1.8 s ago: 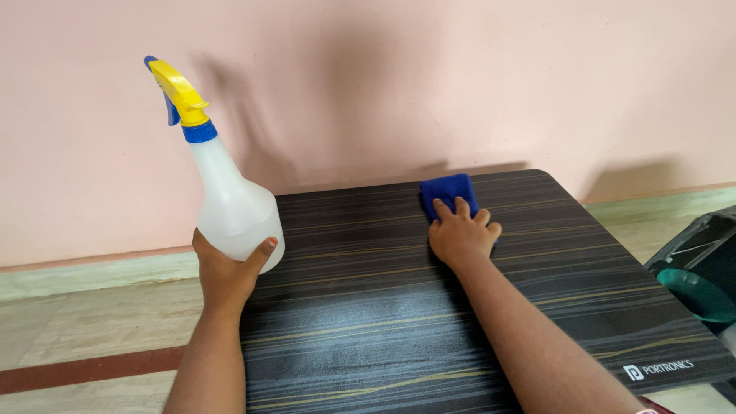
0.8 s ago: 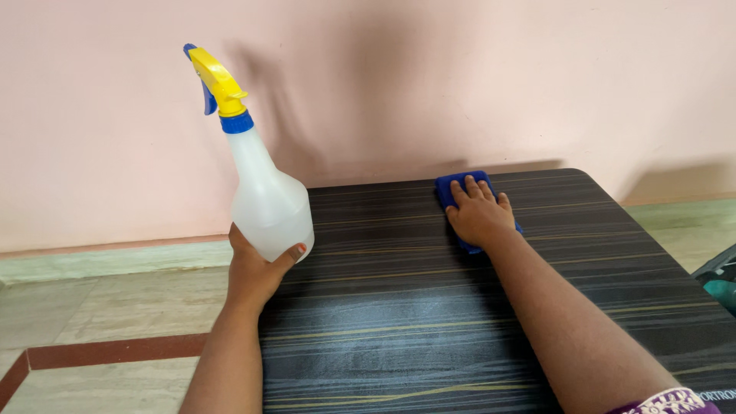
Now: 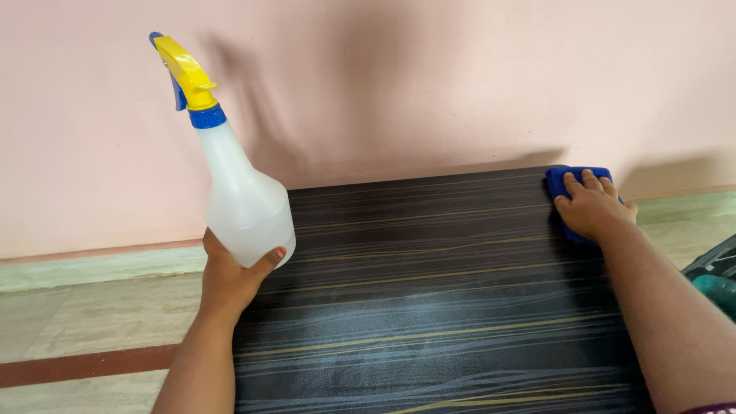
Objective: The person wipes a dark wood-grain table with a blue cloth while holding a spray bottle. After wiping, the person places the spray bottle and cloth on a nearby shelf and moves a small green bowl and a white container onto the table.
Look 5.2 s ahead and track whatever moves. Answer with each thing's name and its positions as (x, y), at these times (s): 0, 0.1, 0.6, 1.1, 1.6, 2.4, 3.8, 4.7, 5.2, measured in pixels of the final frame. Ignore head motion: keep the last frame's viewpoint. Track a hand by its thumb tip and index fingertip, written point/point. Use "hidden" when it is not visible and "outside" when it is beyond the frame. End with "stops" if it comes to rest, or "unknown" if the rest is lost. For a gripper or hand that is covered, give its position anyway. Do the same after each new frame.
folded blue cloth: (582, 195) (581, 193) (546, 187) (444, 192) (456, 189) (570, 179) (435, 198) (428, 198) (479, 194)
right hand: (558, 197)/(568, 172) (558, 193)/(566, 169) (522, 187)/(529, 164) (421, 197)/(425, 172) (437, 192)/(437, 169) (550, 183)/(555, 159) (416, 202)/(421, 174) (409, 203)/(411, 177) (459, 200)/(466, 173)

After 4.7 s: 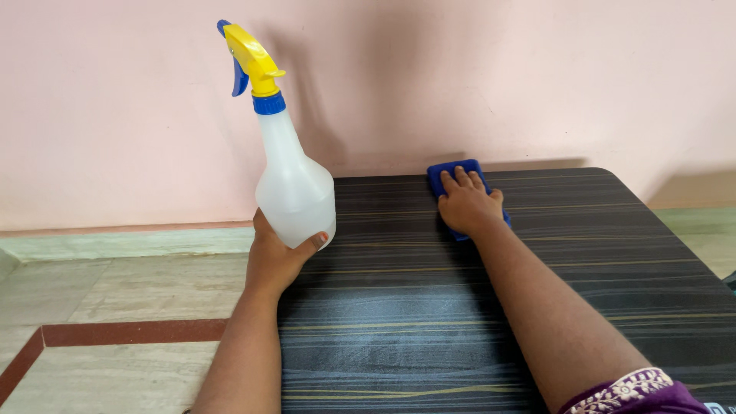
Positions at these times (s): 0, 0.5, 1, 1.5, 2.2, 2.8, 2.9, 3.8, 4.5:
white spray bottle with yellow and blue nozzle: (286, 166) (289, 165) (289, 163) (290, 161) (289, 163) (258, 147) (254, 145) (251, 148) (250, 150)
folded blue cloth: (461, 192) (513, 191) (490, 190) (387, 199) (412, 195) (410, 189) (398, 190) (349, 190) (332, 197)
left hand: (327, 234)/(274, 196) (327, 233)/(275, 195) (327, 233)/(271, 195) (326, 234)/(271, 196) (324, 231)/(275, 202) (310, 202)/(251, 188) (309, 201)/(247, 191) stops
right hand: (443, 195)/(445, 171) (493, 195)/(500, 170) (469, 193)/(476, 168) (369, 211)/(372, 182) (396, 201)/(398, 175) (393, 198)/(395, 174) (382, 197)/(384, 174) (338, 203)/(333, 178) (318, 219)/(311, 199)

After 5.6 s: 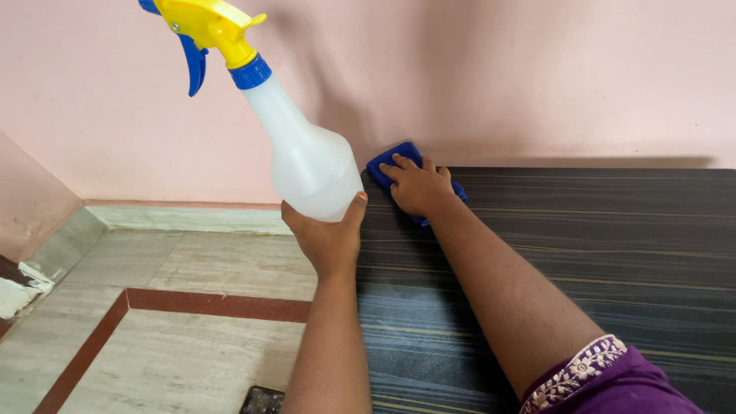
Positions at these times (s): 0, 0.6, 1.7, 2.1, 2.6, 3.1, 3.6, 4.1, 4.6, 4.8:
white spray bottle with yellow and blue nozzle: (294, 138) (289, 141) (298, 137) (301, 143) (316, 149) (336, 150) (336, 154) (346, 148) stops
folded blue cloth: (403, 174) (386, 210) (392, 190) (387, 228) (428, 238) (552, 228) (597, 222) (487, 214) (456, 211) (520, 202)
left hand: (363, 196)/(291, 189) (358, 194)/(289, 189) (366, 197)/(295, 186) (363, 204)/(296, 188) (366, 219)/(299, 197) (371, 225)/(312, 200) (377, 229)/(315, 193) (383, 229)/(324, 210) (369, 236)/(337, 216) (367, 236)/(337, 216)
right hand: (394, 188)/(383, 165) (371, 241)/(354, 218) (370, 213)/(367, 194) (357, 260)/(355, 237) (409, 261)/(404, 223) (530, 237)/(526, 201) (569, 227)/(569, 192) (461, 226)/(462, 191) (434, 225)/(432, 191) (497, 210)/(495, 176)

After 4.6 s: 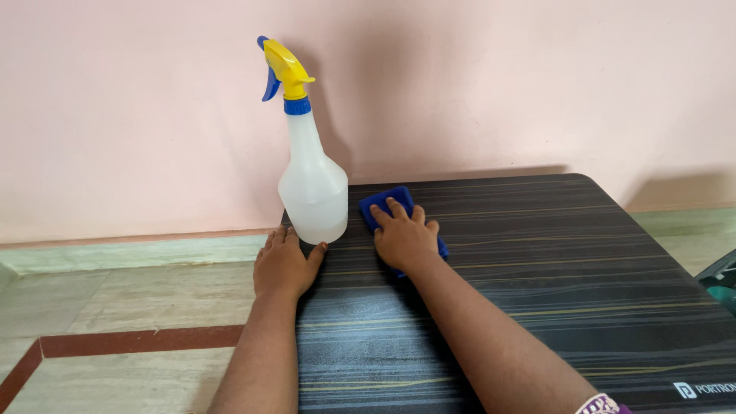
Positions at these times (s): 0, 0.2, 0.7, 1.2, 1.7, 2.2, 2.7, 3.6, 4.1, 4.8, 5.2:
folded blue cloth: (394, 220) (441, 212) (556, 213) (505, 237) (378, 265) (431, 266) (553, 260) (594, 263) (638, 262) (635, 242) (547, 224)
left hand: (324, 243)/(293, 228) (322, 242)/(294, 228) (319, 242)/(290, 227) (316, 252)/(279, 235) (291, 249)/(285, 246) (311, 264)/(284, 254) (312, 270)/(288, 252) (302, 271)/(292, 256) (303, 277)/(292, 258) (304, 277)/(290, 259) (303, 281)/(288, 263)
right hand: (378, 231)/(375, 205) (425, 219)/(422, 193) (533, 219)/(535, 195) (483, 245)/(484, 217) (358, 284)/(353, 253) (416, 284)/(410, 252) (532, 271)/(529, 239) (570, 275)/(567, 243) (616, 271)/(613, 240) (607, 241)/(608, 216) (528, 231)/(523, 205)

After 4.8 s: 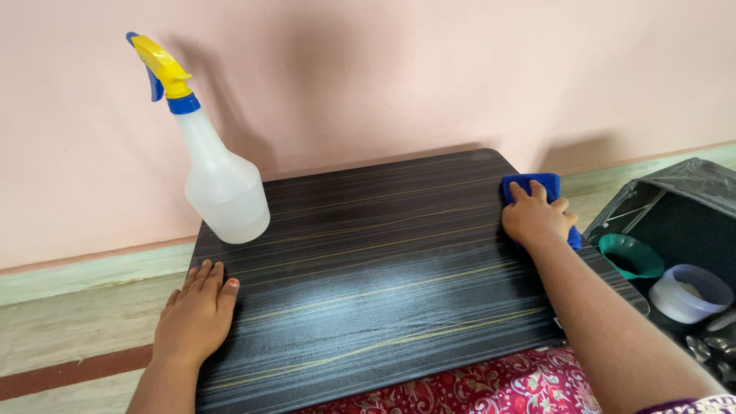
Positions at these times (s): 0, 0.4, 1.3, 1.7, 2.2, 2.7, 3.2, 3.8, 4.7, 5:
folded blue cloth: (536, 204) (461, 197) (525, 163) (487, 157) (442, 167) (507, 164) (478, 195) (370, 244) (504, 233) (554, 222)
right hand: (514, 206)/(514, 183) (446, 205)/(440, 182) (508, 166)/(505, 149) (474, 164)/(461, 147) (430, 173)/(422, 157) (492, 168)/(486, 152) (461, 202)/(454, 181) (354, 265)/(343, 234) (488, 247)/(478, 221) (537, 233)/(527, 206)

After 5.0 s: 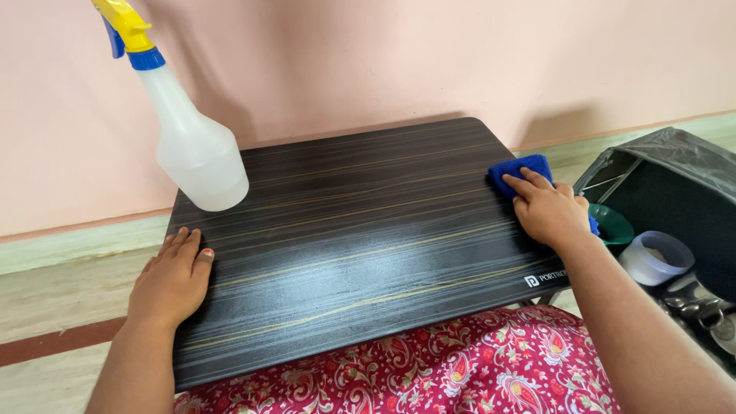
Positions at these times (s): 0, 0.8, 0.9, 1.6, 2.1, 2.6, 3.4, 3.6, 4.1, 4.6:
folded blue cloth: (531, 190) (522, 222) (502, 225) (504, 232) (553, 227) (446, 248) (388, 267) (392, 267) (350, 278) (255, 302)
left hand: (204, 250)/(194, 230) (208, 249)/(197, 229) (208, 248)/(196, 229) (207, 250)/(197, 230) (206, 248)/(194, 229) (231, 247)/(217, 224) (444, 270)/(402, 229) (442, 278)/(409, 229) (382, 297)/(364, 240) (285, 319)/(273, 260)
right hand: (515, 200)/(506, 175) (500, 237)/(493, 208) (480, 244)/(472, 214) (486, 254)/(477, 221) (526, 239)/(523, 208) (421, 271)/(415, 234) (465, 239)/(459, 213) (460, 248)/(454, 223) (454, 255)/(451, 230) (454, 256)/(451, 232)

